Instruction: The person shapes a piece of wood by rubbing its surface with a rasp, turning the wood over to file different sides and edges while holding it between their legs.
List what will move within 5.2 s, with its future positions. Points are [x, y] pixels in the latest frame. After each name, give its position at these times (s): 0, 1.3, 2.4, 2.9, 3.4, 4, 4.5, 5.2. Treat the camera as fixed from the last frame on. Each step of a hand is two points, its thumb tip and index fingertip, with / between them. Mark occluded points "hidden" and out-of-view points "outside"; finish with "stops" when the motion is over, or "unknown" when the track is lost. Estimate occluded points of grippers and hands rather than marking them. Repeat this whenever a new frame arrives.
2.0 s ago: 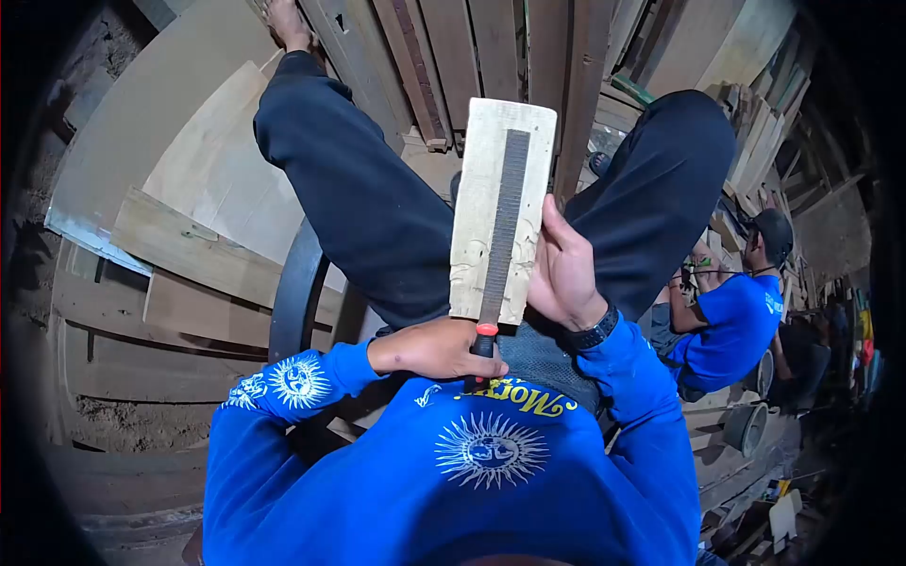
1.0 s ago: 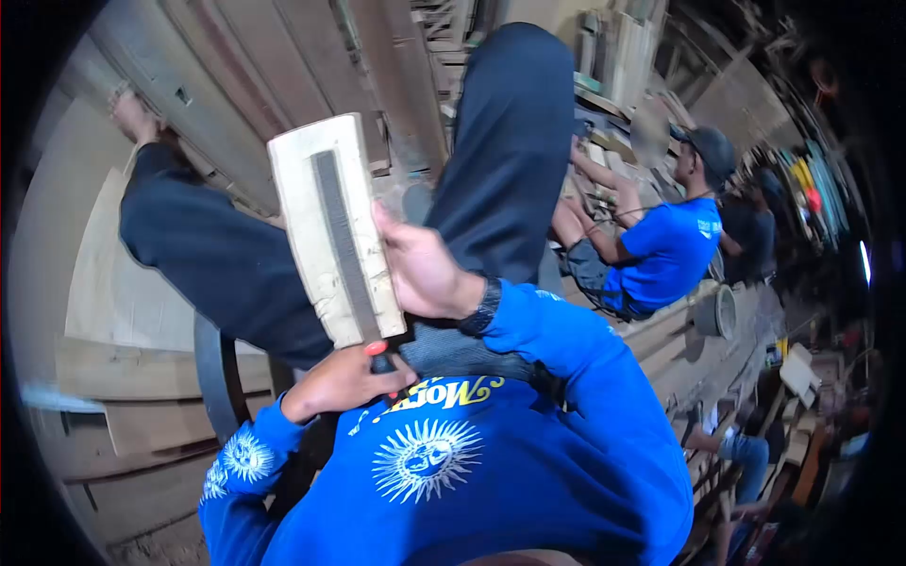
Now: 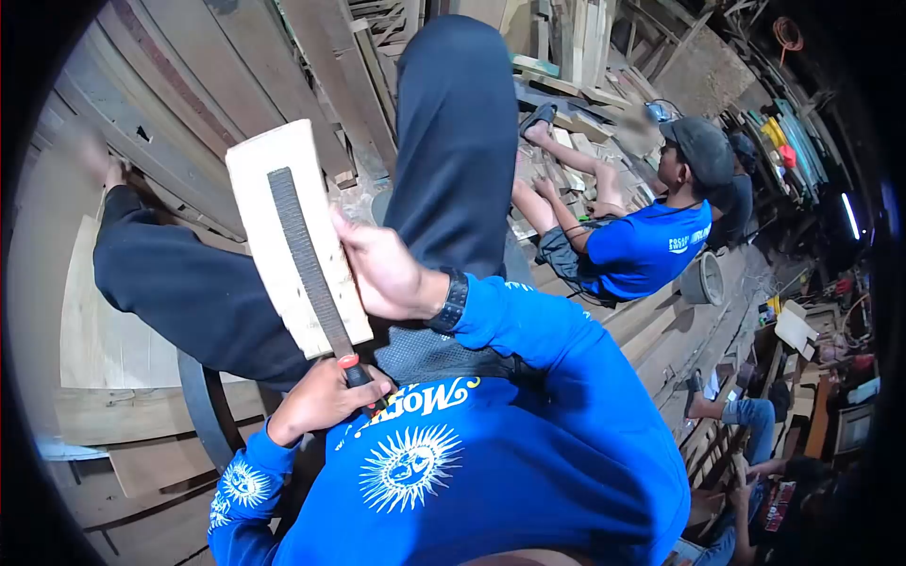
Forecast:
pale wooden block: [297, 238] [306, 225] [323, 200] [310, 217] [304, 231] [319, 211] [314, 220] [321, 206]
rasp with red and black handle: [317, 291] [324, 293] [351, 280] [356, 281] [353, 277] [354, 285] stops
left hand: [386, 389]/[387, 387] [387, 387]/[389, 387] [380, 387]/[380, 388] [382, 389]/[380, 390] [382, 386]/[378, 384] [380, 385]/[377, 385] [382, 385]/[368, 392] [383, 389]/[370, 392]
right hand: [335, 203]/[283, 218] [345, 188]/[292, 206] [369, 164]/[312, 169] [356, 176]/[301, 183] [346, 191]/[293, 204] [365, 173]/[311, 178] [357, 183]/[307, 191] [365, 174]/[311, 181]

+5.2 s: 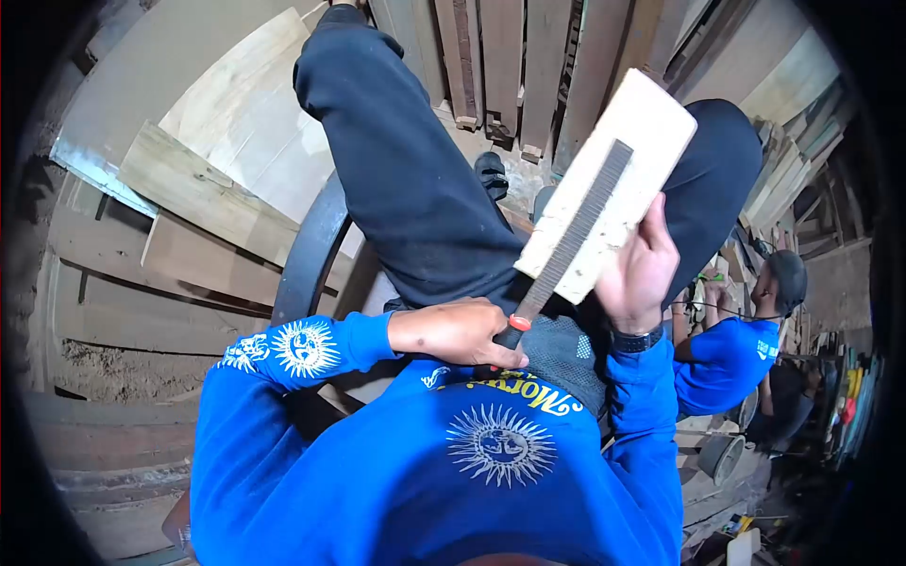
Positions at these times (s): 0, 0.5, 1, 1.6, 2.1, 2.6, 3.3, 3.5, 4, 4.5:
pale wooden block: [607, 188] [613, 187] [611, 185] [613, 185] [614, 182] [558, 183] [564, 173] [534, 203] [547, 195] [547, 192]
rasp with red and black handle: [558, 265] [560, 262] [556, 258] [555, 259] [572, 264] [551, 252] [539, 252] stops
left hand: [520, 361]/[494, 353] [526, 359]/[507, 354] [523, 357]/[508, 350] [515, 356]/[502, 350] [543, 358]/[490, 355] [540, 359]/[532, 361] [533, 362]/[530, 368] [536, 364]/[535, 371] [531, 361]/[533, 370] [530, 360]/[532, 369]
right hand: [657, 198]/[618, 165] [670, 198]/[631, 159] [663, 193]/[625, 157] [665, 193]/[626, 157] [668, 194]/[628, 156] [614, 170]/[565, 149] [616, 168]/[572, 146] [587, 191]/[541, 179] [600, 193]/[550, 182] [601, 190]/[551, 186]

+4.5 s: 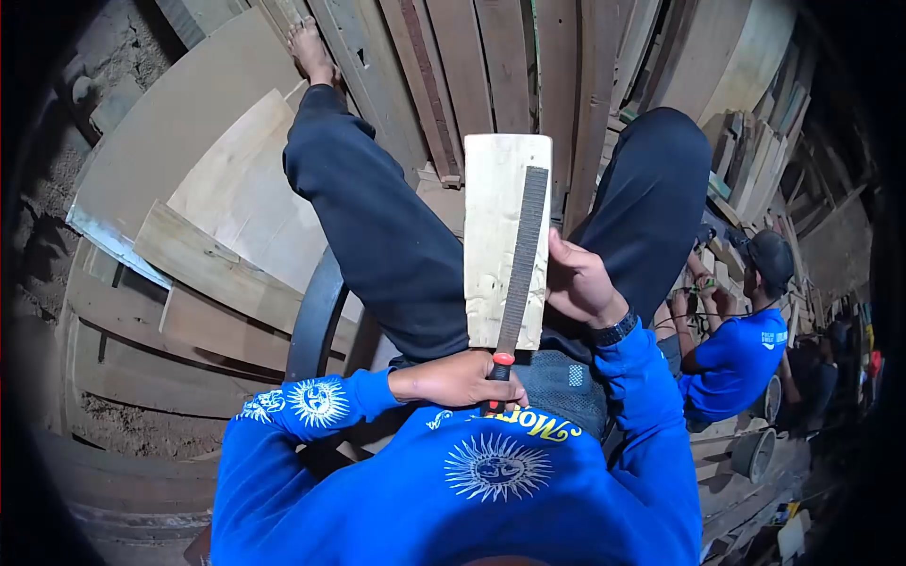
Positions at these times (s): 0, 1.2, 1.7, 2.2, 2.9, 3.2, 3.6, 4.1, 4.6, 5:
pale wooden block: [507, 241] [537, 210] [544, 208] [539, 211] [526, 220] [528, 220] [495, 245] stops
right hand: [555, 229]/[510, 234] [584, 205]/[531, 200] [595, 205]/[544, 188] [589, 207]/[534, 198] [569, 214]/[520, 212] [574, 210]/[526, 206] [536, 238]/[493, 244] [542, 234]/[502, 236] [542, 230]/[500, 233] [538, 234]/[495, 240]

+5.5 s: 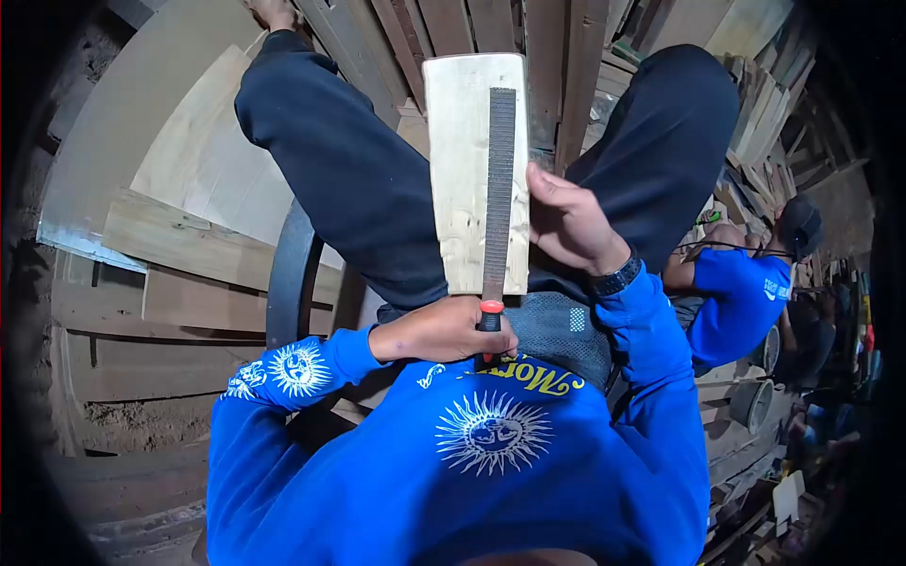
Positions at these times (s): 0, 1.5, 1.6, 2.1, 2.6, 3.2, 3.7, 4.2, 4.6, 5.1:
pale wooden block: [478, 174] [515, 153] [486, 177] [486, 177] [497, 165] [480, 176] [483, 177] [482, 179] [503, 164] [497, 171]
right hand: [536, 162]/[488, 167] [570, 149]/[519, 139] [544, 169]/[495, 174] [542, 172]/[493, 177] [549, 160]/[498, 156] [533, 168]/[487, 171] [536, 173]/[492, 175] [533, 173]/[489, 177] [556, 158]/[505, 154] [548, 161]/[500, 165]

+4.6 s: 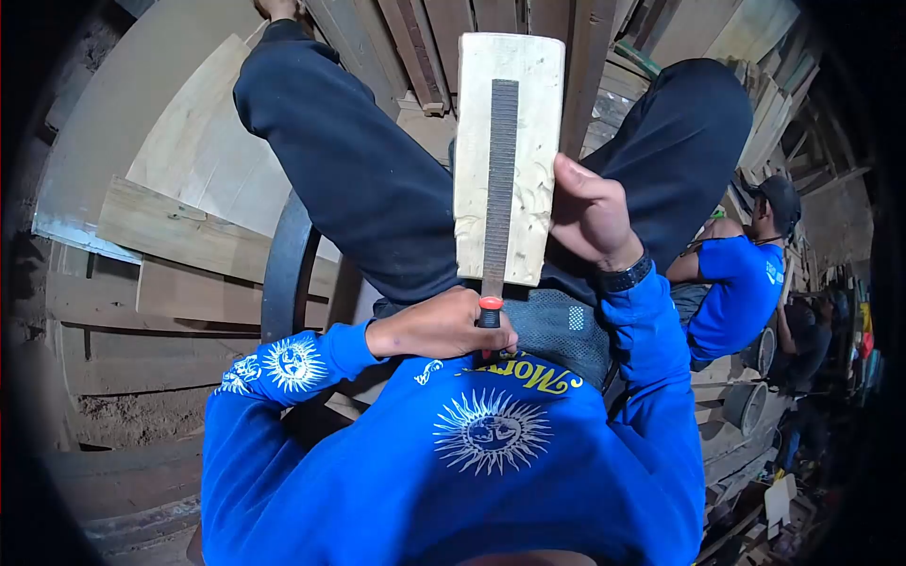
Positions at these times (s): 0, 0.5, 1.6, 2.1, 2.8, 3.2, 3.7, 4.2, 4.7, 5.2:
pale wooden block: [507, 158] [500, 165] [485, 174] [499, 157] [493, 164] [498, 160] [499, 156] [518, 141] [515, 135] [534, 130]
right hand: [561, 154]/[508, 149] [552, 157]/[503, 159] [539, 169]/[489, 170] [550, 155]/[502, 153] [547, 163]/[499, 163] [550, 164]/[498, 158] [552, 156]/[500, 149] [568, 144]/[516, 138] [573, 144]/[518, 132] [584, 145]/[530, 124]

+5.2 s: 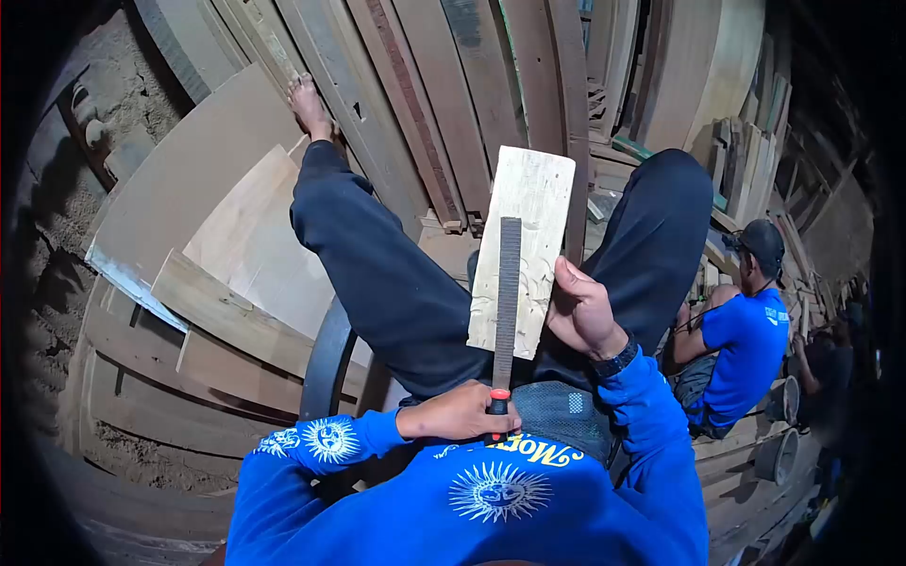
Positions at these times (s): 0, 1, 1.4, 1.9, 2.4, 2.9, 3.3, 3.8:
pale wooden block: [521, 252] [527, 250] [516, 258] [512, 264] [497, 277] [495, 281] [485, 288] [484, 288]
right hand: [559, 259]/[519, 247] [562, 260]/[524, 247] [555, 264]/[517, 250] [549, 269]/[513, 258] [538, 283]/[501, 266] [538, 289]/[500, 265] [521, 294]/[488, 274] [525, 290]/[490, 274]

